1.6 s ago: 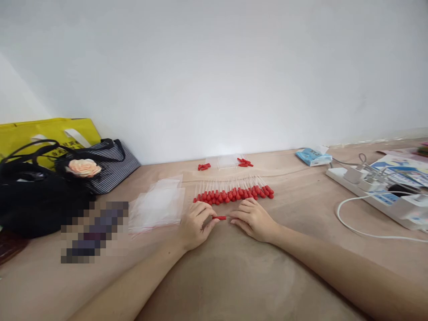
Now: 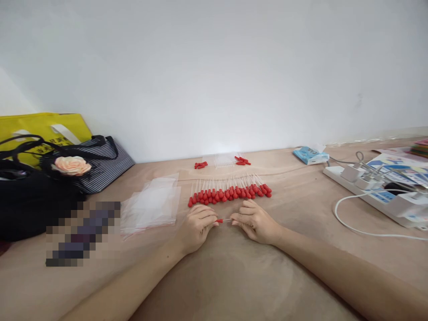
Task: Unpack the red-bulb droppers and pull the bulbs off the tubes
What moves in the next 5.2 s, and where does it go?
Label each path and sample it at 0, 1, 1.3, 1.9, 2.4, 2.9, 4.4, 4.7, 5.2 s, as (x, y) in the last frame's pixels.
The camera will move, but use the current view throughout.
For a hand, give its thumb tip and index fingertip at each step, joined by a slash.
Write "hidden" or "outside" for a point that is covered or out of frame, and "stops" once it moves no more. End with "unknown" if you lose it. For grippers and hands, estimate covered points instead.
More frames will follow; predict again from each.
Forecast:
red rubber bulb: (218, 221) (201, 214) stops
clear dropper tube: (231, 220) (242, 212) stops
red rubber bulb: (190, 202) (190, 202) (190, 202) (189, 201) (185, 199) (215, 221) (218, 227) (195, 206) (198, 211)
clear dropper tube: hidden hidden hidden (193, 188) (193, 188) (234, 217) (233, 226) (242, 202) (242, 212)
left hand: (216, 221)/(218, 223) (205, 215)/(207, 211) (204, 216)/(207, 208) (188, 205)/(188, 198) (184, 201)/(186, 193) (210, 224)/(215, 219) (217, 225)/(218, 228) (195, 207)/(197, 206) (203, 204)/(198, 205)
right hand: (236, 222)/(232, 221) (246, 214)/(240, 216) (242, 219)/(239, 218) (238, 220)/(236, 214) (244, 208)/(243, 214) (238, 220)/(232, 204) (237, 226)/(233, 225) (248, 207)/(240, 202) (253, 207)/(244, 205)

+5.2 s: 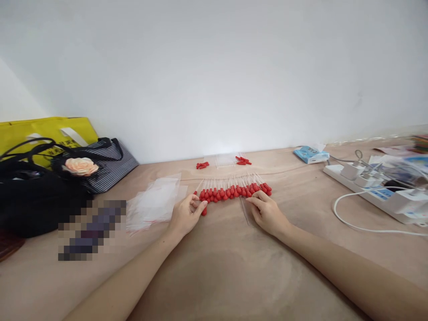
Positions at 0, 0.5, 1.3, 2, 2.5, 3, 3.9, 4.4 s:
red rubber bulb: (195, 193) (189, 195) (215, 222) (220, 226) (190, 210) (198, 210) (203, 210) (198, 211)
clear dropper tube: (200, 185) (198, 185) (231, 213) (233, 224) (239, 203) (240, 211) (245, 212) (245, 212)
left hand: (205, 202)/(200, 203) (191, 197)/(191, 193) (214, 222)/(217, 219) (224, 228)/(224, 227) (194, 211)/(197, 205) (199, 210)/(197, 205) (202, 214)/(205, 212) (197, 213)/(199, 211)
right hand: (254, 205)/(244, 203) (245, 214)/(240, 211) (240, 219)/(234, 205) (236, 225)/(233, 225) (249, 211)/(240, 206) (244, 212)/(241, 209) (252, 198)/(249, 190) (257, 191)/(253, 189)

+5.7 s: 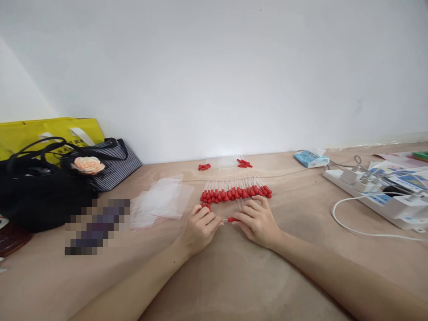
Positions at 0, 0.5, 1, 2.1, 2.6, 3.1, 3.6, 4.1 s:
red rubber bulb: (233, 219) (234, 224) (261, 197) (252, 211) stops
clear dropper tube: (221, 221) (222, 224) (222, 214) (240, 214) (239, 214) (237, 214) (238, 218) hidden
red rubber bulb: hidden hidden hidden hidden (264, 189) (258, 188) (246, 203) (233, 227)
clear dropper tube: hidden hidden hidden hidden hidden (255, 181) (229, 205) (220, 228)
left hand: (222, 222)/(221, 223) (222, 223)/(220, 226) (219, 220)/(224, 218) (241, 231)/(232, 219) (238, 226)/(235, 219) (238, 226)/(235, 221) (218, 226)/(220, 208) (223, 228)/(222, 230)
right hand: (235, 220)/(232, 218) (238, 223)/(235, 224) (261, 199)/(258, 198) (267, 193)/(271, 197) (262, 193)/(266, 196) (257, 186)/(260, 193) (249, 204)/(246, 203) (235, 230)/(232, 225)

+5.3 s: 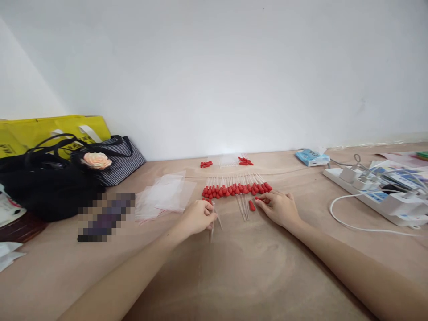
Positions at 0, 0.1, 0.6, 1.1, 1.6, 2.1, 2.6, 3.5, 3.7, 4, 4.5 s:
clear dropper tube: (219, 219) (219, 220) (235, 213) (238, 209) (238, 209) (238, 209) (238, 209) hidden hidden hidden hidden
clear dropper tube: (212, 226) (215, 226) (231, 215) (233, 209) stops
red rubber bulb: hidden hidden hidden hidden (223, 189) (224, 190) (213, 203) (227, 223) (226, 224) (225, 226) (199, 197)
clear dropper tube: hidden hidden hidden hidden hidden (226, 180) (228, 192) (239, 223) (238, 224) (238, 226) (245, 200)
left hand: (215, 215)/(215, 216) (218, 216)/(215, 218) (235, 209)/(230, 206) (219, 204)/(220, 201) (228, 196)/(231, 192) (227, 191)/(228, 189) (214, 208)/(212, 205) (227, 224)/(229, 224) (226, 224)/(227, 227) (225, 225)/(225, 229) (197, 201)/(199, 199)
right hand: (259, 200)/(259, 203) (258, 199)/(260, 202) (251, 202)/(256, 204) (252, 202)/(255, 202) (251, 204)/(254, 208) (252, 204)/(255, 208) (252, 204)/(250, 192) (239, 224)/(237, 222) (240, 224)/(239, 224) (240, 226)/(239, 226) (254, 205)/(245, 199)

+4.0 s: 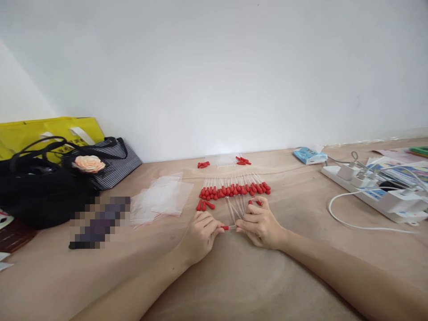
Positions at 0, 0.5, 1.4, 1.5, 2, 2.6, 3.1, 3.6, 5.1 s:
red rubber bulb: (223, 228) (196, 199) (195, 205) stops
clear dropper tube: (236, 228) (243, 201) (236, 207) (236, 208) (240, 212) hidden hidden hidden hidden
red rubber bulb: hidden hidden hidden (239, 190) (239, 191) (237, 207) (218, 217) (219, 224) (185, 204)
clear dropper tube: hidden hidden hidden hidden (237, 180) (231, 193) (234, 218) (233, 224) (235, 203)
left hand: (223, 228)/(223, 231) (194, 203)/(196, 202) (239, 230)/(233, 212) (239, 228)/(233, 210) (235, 225)/(235, 208) (231, 213)/(233, 214) (226, 217)/(222, 219) (221, 225)/(218, 229) (192, 202)/(191, 200)
right hand: (238, 228)/(237, 228) (253, 206)/(244, 200) (234, 211)/(236, 209) (235, 207)/(236, 206) (235, 194)/(239, 193) (239, 210)/(236, 204) (237, 217)/(234, 210) (234, 221)/(232, 221) (241, 209)/(234, 207)

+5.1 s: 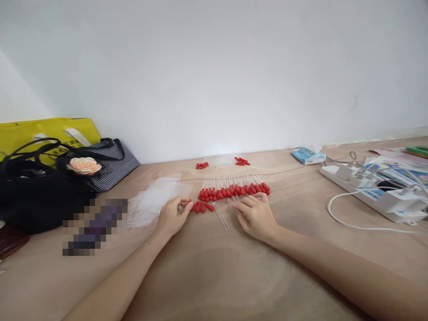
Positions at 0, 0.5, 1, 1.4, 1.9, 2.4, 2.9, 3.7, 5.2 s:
clear dropper tube: (234, 204) (227, 210) (221, 213) stops
red rubber bulb: hidden hidden hidden (200, 195) (201, 194) (200, 217) (215, 228) (195, 226) hidden
clear dropper tube: hidden hidden hidden (204, 184) (204, 183) (213, 202) (230, 226) (233, 222) (237, 209)
left hand: (191, 204)/(189, 202) (194, 207)/(190, 204) (189, 204)/(190, 205) (193, 198)/(191, 200) (201, 192)/(198, 198) (197, 221)/(193, 226) (215, 233)/(217, 221) (194, 226)/(198, 225) (195, 196)/(194, 198)
right hand: (240, 210)/(233, 208) (223, 228)/(224, 217) (221, 238)/(216, 222) (218, 236)/(215, 217) (239, 216)/(238, 215) (237, 217)/(232, 206) (230, 228)/(224, 224) (240, 222)/(233, 220) (234, 209)/(232, 198)

